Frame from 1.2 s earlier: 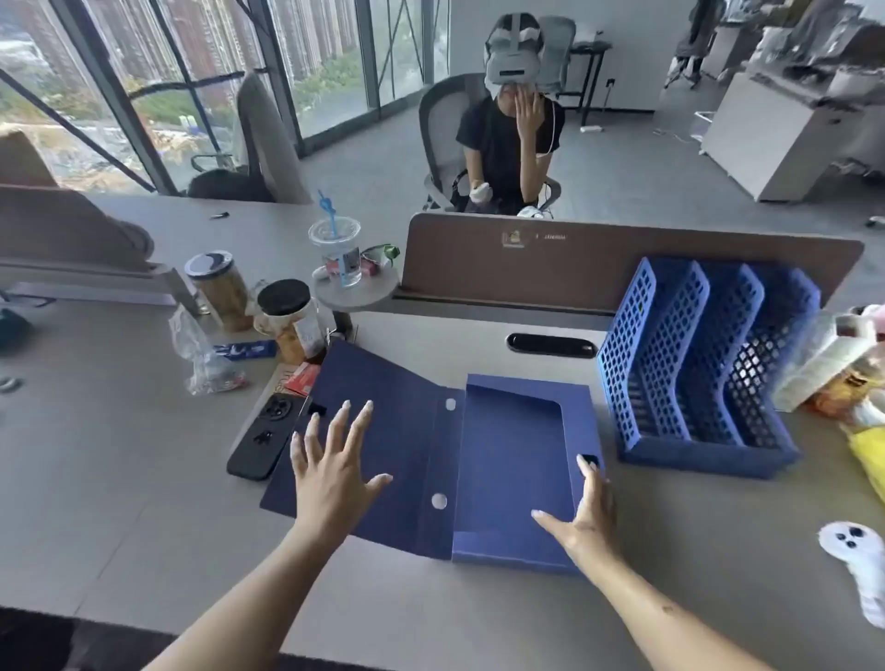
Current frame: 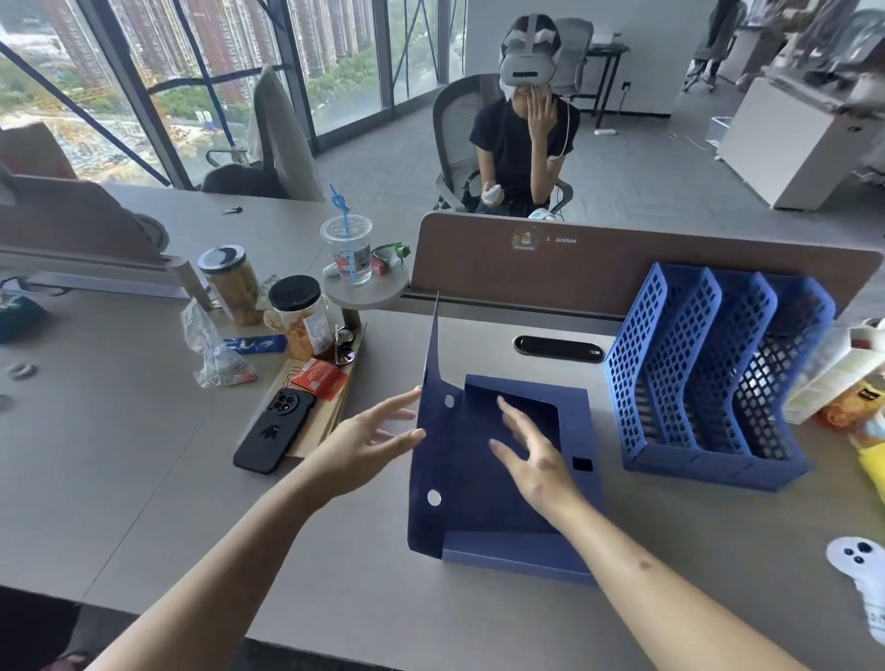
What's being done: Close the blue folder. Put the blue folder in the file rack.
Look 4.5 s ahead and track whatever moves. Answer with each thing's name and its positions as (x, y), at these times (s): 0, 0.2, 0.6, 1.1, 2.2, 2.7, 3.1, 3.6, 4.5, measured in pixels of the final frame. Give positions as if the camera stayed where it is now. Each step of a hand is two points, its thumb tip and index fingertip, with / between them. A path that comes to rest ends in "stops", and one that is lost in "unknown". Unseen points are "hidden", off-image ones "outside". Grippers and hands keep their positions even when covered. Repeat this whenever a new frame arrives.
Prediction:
blue box folder: (491, 470) (496, 466) (516, 460) (521, 468) (527, 480) (528, 481) (521, 445) (621, 430) (755, 351)
left hand: (424, 431)/(423, 386) (464, 444)/(472, 399) (515, 477)/(514, 415) (520, 479)/(455, 422) (524, 496)/(490, 432) (524, 495)/(488, 430) (511, 473)/(474, 404) (599, 474)/(553, 373) (780, 353)/(720, 271)
right hand: (490, 442)/(498, 397) (503, 420)/(501, 387) (565, 440)/(565, 416) (599, 489)/(596, 461) (593, 500)/(601, 471) (584, 473)/(599, 477) (590, 433)/(605, 428) (697, 425)/(723, 389) (812, 382)/(884, 341)

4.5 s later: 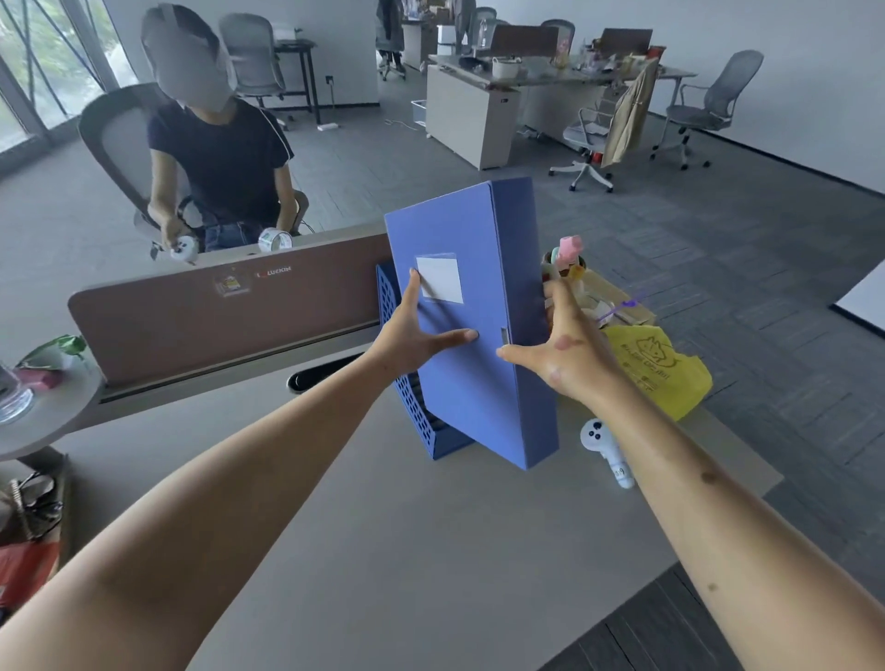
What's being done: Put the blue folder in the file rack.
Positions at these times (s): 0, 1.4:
blue box folder: (473, 321) (437, 311)
left hand: (476, 330)/(414, 267) (434, 365)/(402, 291)
right hand: (498, 351)/(531, 296) (439, 388)/(469, 361)

